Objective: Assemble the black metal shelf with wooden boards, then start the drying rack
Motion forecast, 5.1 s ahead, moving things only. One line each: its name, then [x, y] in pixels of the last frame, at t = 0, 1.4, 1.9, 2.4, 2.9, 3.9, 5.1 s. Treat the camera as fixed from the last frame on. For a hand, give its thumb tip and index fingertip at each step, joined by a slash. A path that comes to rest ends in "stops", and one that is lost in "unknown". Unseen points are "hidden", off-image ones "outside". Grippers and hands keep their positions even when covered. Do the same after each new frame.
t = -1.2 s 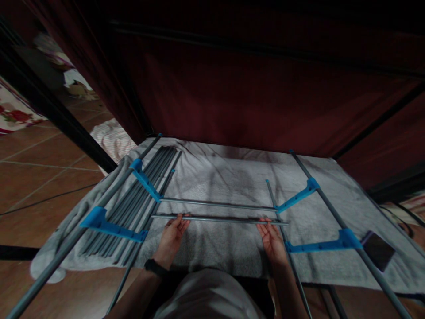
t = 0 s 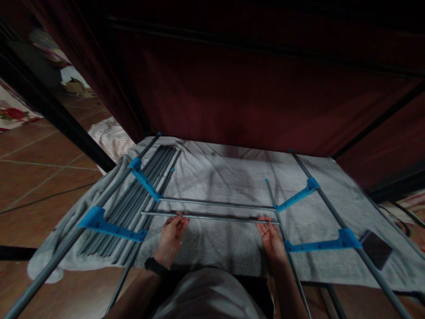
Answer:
grey metal rod: [211, 218] [211, 219] [212, 218] [226, 220] [222, 219] [217, 218] [216, 220]
left hand: [183, 216]/[178, 218] [186, 218]/[184, 217] [177, 215]/[175, 213] [190, 220]/[187, 220] [187, 217]/[183, 219] [174, 215]/[174, 213] [198, 221]/[196, 220]

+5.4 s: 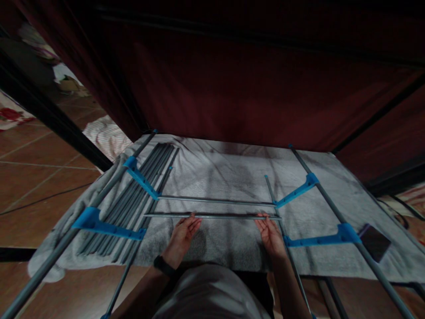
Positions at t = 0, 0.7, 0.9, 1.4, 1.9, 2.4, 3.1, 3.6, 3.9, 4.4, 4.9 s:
grey metal rod: [213, 216] [204, 214] [205, 215] [206, 215] [206, 215] [214, 216] [222, 217] [222, 217] [222, 217] [222, 216] [217, 215]
left hand: [195, 218]/[193, 216] [185, 215]/[183, 215] [182, 214]/[181, 213] [172, 211]/[174, 210] [171, 214]/[169, 210] [175, 213]/[176, 211] [185, 216]/[186, 215] [188, 217]/[184, 217] [187, 216]/[184, 216] [176, 213]/[178, 212] [167, 212]/[168, 210]

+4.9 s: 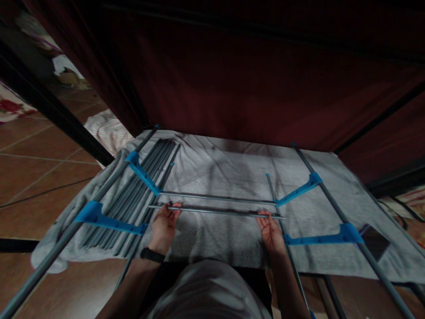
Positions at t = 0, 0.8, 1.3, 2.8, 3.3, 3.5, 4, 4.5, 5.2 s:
grey metal rod: [218, 212] [222, 213] [220, 213] [216, 212] [204, 210] [203, 209] [207, 211] [210, 213] [219, 214]
left hand: [168, 208]/[170, 205] [160, 206]/[157, 204] [161, 207]/[158, 206] [188, 209]/[184, 210] [177, 206]/[175, 205] [177, 206]/[175, 205] [184, 208]/[182, 208] [192, 212]/[189, 212] [202, 217]/[199, 214]

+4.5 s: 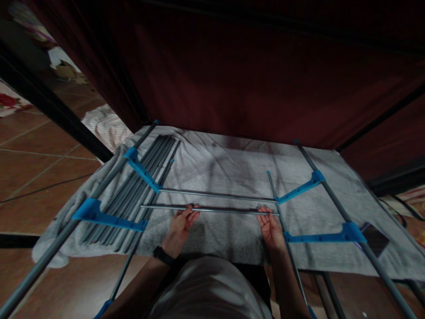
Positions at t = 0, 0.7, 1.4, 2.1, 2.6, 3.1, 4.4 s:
grey metal rod: [211, 210] [220, 211] [223, 210] [213, 208] stops
left hand: [192, 209]/[189, 209] [202, 214]/[199, 212] [181, 204]/[180, 204] [156, 200]/[144, 197] [152, 201]/[147, 198] [153, 199]/[145, 199] [149, 199]/[147, 199]
right hand: [269, 213]/[268, 211] [268, 214]/[267, 211] [268, 214]/[268, 214] [275, 216]/[281, 213] [277, 216]/[279, 213] stops

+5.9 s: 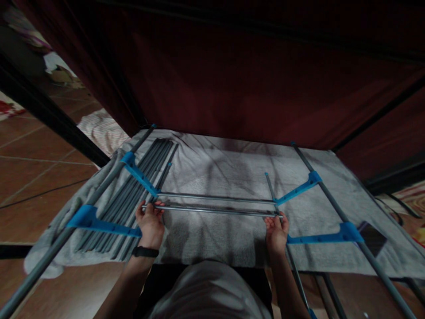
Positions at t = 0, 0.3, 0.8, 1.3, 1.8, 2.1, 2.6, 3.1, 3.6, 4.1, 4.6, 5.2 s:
grey metal rod: [212, 211] [213, 211] [214, 212] [215, 212] [214, 212] [214, 212] [213, 212] [214, 212] [214, 213] [214, 211] [215, 204] [192, 169]
left hand: [152, 204]/[145, 202] [155, 203]/[147, 203] [157, 205]/[149, 203] [159, 205]/[150, 203] [159, 205]/[150, 203] [157, 207]/[149, 203] [158, 206]/[150, 203] [158, 205]/[149, 204] [154, 207]/[150, 205] [154, 203]/[153, 206] [185, 194]/[185, 196] [222, 192]/[222, 188]
right hand: [276, 216]/[281, 213] [275, 216]/[281, 214] [275, 217]/[281, 214] [274, 217]/[281, 214] [274, 217]/[281, 214] [274, 217]/[280, 215] [274, 216]/[281, 214] [274, 216]/[281, 214] [274, 217]/[281, 213] [274, 217]/[281, 215] [275, 218]/[280, 216] [248, 216]/[246, 213]

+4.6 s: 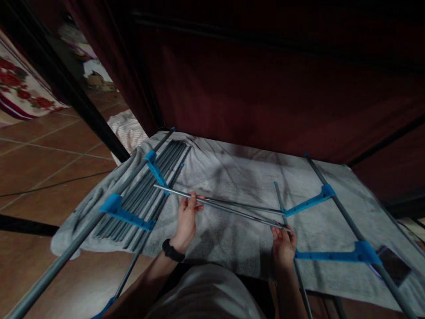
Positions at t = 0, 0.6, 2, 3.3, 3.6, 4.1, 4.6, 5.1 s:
grey metal rod: [222, 207] [204, 171] [214, 213] [227, 216] [226, 216] [222, 216] [224, 218] [225, 218]
left hand: [196, 194]/[195, 196] [233, 195]/[233, 191] [194, 218]/[206, 214] [170, 209]/[170, 201] [166, 205]/[164, 201] [166, 203]/[157, 201] [172, 206]/[162, 202] [172, 205]/[163, 202]
right hand: [283, 228]/[288, 227] [255, 223]/[253, 220] [277, 225]/[282, 224] [285, 227]/[291, 226] [284, 227]/[290, 225] stops

